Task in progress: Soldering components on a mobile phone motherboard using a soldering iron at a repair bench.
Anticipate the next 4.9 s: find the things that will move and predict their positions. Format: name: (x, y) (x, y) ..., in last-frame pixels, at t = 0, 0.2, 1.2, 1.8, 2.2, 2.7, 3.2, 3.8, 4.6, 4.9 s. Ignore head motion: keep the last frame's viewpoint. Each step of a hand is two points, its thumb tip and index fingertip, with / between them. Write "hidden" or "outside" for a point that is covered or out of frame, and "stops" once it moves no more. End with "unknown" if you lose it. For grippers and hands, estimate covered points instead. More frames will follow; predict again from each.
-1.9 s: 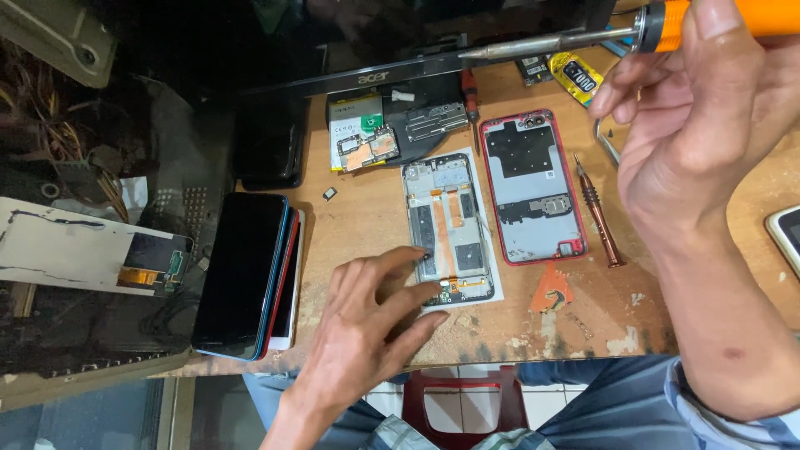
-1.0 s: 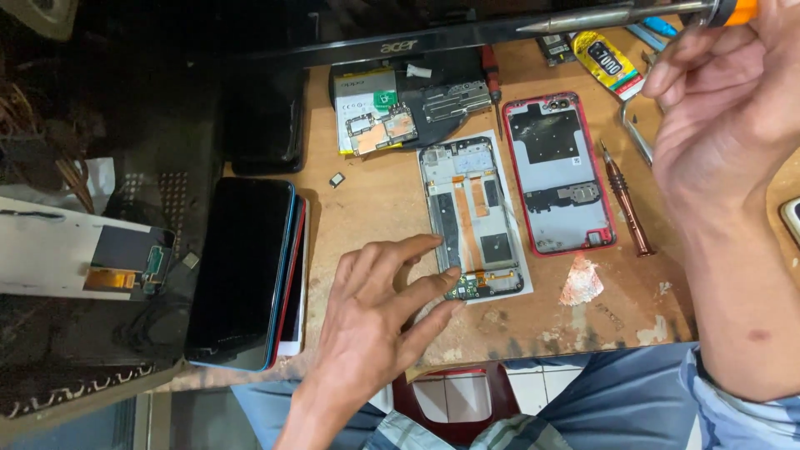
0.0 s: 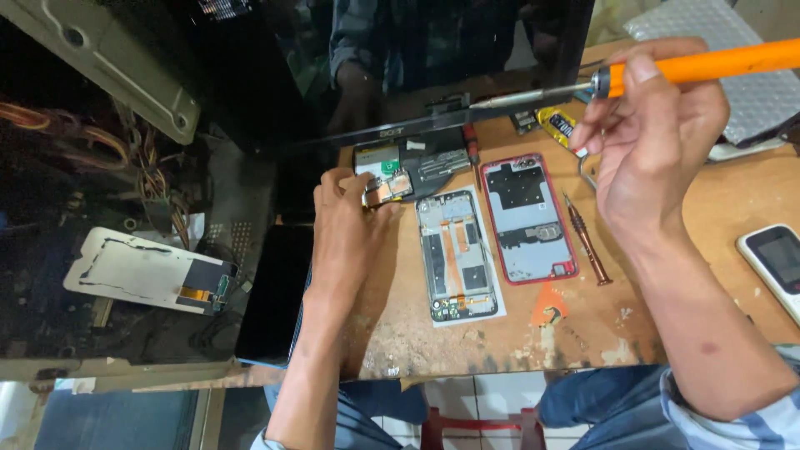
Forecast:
orange-handled soldering iron: (602, 82) (601, 81) (594, 200) (583, 299) (630, 293) (621, 303) (545, 316) (577, 317) (593, 330) (567, 323)
right hand: (636, 59)/(624, 70) (634, 59)/(622, 70) (620, 188)/(604, 185) (601, 289)/(598, 279) (647, 290)/(633, 285) (646, 294)/(620, 285) (563, 299)/(564, 291) (599, 306)/(586, 297) (610, 314)/(595, 308) (578, 303)/(566, 326)

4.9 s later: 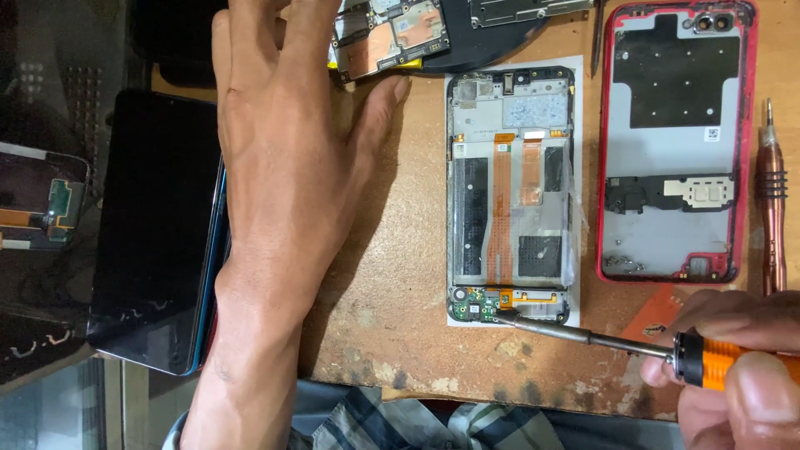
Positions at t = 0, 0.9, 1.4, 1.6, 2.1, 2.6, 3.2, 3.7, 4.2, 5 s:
orange-handled soldering iron: (689, 357) (696, 357) (690, 351) (685, 351) (689, 352) (715, 351) (719, 352) (719, 353) (710, 346) (706, 347)
right hand: (741, 343)/(674, 349) (733, 341)/(672, 349) (716, 350)/(659, 351) (728, 352)/(678, 333) (728, 354)/(665, 345) (778, 348)/(703, 360) (779, 340)/(703, 357) (753, 334)/(693, 360) (763, 337)/(698, 328) (779, 350)/(727, 320)

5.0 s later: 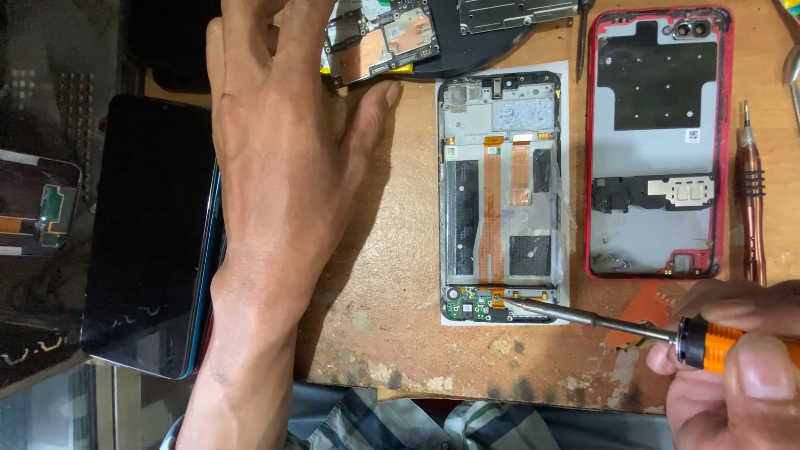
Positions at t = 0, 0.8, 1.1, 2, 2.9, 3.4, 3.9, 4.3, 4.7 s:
orange-handled soldering iron: (691, 341) (696, 339) (702, 332) (685, 339) (667, 335) (663, 338) (663, 339) (657, 346) (668, 350)
left hand: (374, 96)/outside (372, 97)/outside (375, 90)/outside (373, 89)/outside (377, 90)/outside (377, 90)/outside (382, 88)/outside (382, 85)/outside (384, 81)/outside
right hand: (759, 342)/(710, 315) (760, 339)/(718, 312) (770, 332)/(725, 311) (745, 340)/(710, 312) (730, 333)/(705, 300) (726, 341)/(697, 301) (721, 340)/(699, 305) (723, 347)/(695, 313) (735, 351)/(705, 315)

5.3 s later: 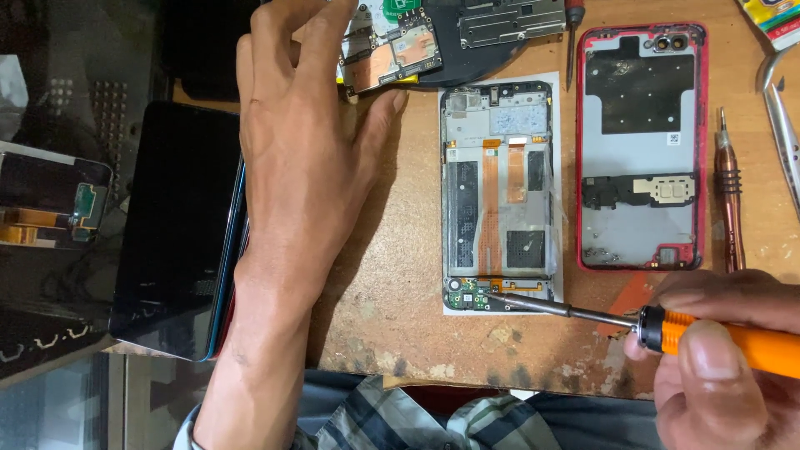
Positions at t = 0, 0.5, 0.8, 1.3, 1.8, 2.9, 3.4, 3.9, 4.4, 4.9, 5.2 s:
orange-handled soldering iron: (651, 328) (652, 325) (650, 327) (646, 326) (648, 324) (648, 324) (637, 323) (654, 325) (641, 321) (635, 328) (631, 328)
right hand: (707, 327)/(685, 299) (704, 324)/(687, 294) (706, 325)/(686, 297) (696, 322)/(680, 295) (704, 322)/(683, 293) (699, 322)/(682, 296) (694, 313)/(675, 294) (713, 328)/(687, 297) (695, 320)/(679, 292) (689, 321)/(667, 296) (677, 333)/(664, 299)

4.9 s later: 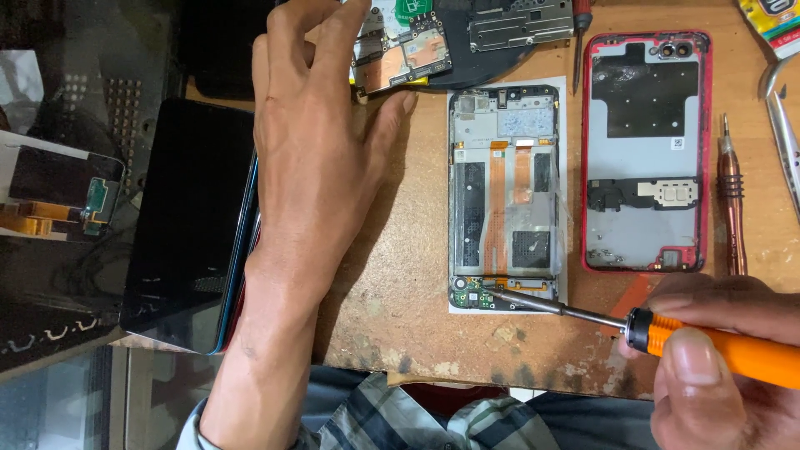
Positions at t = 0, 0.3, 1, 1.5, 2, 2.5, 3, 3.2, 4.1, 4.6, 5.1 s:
orange-handled soldering iron: (639, 329) (635, 329) (637, 329) (651, 328) (643, 326) (671, 292) (621, 302) (618, 301) (616, 303) (615, 303) (606, 304)
right hand: (692, 321)/(670, 297) (681, 334)/(668, 300) (686, 331)/(673, 299) (702, 332)/(683, 301) (701, 331)/(686, 303) (736, 289)/(715, 269) (667, 290)/(656, 269) (662, 287)/(656, 269) (664, 283)/(649, 270) (661, 285)/(648, 271) (642, 291)/(645, 271)

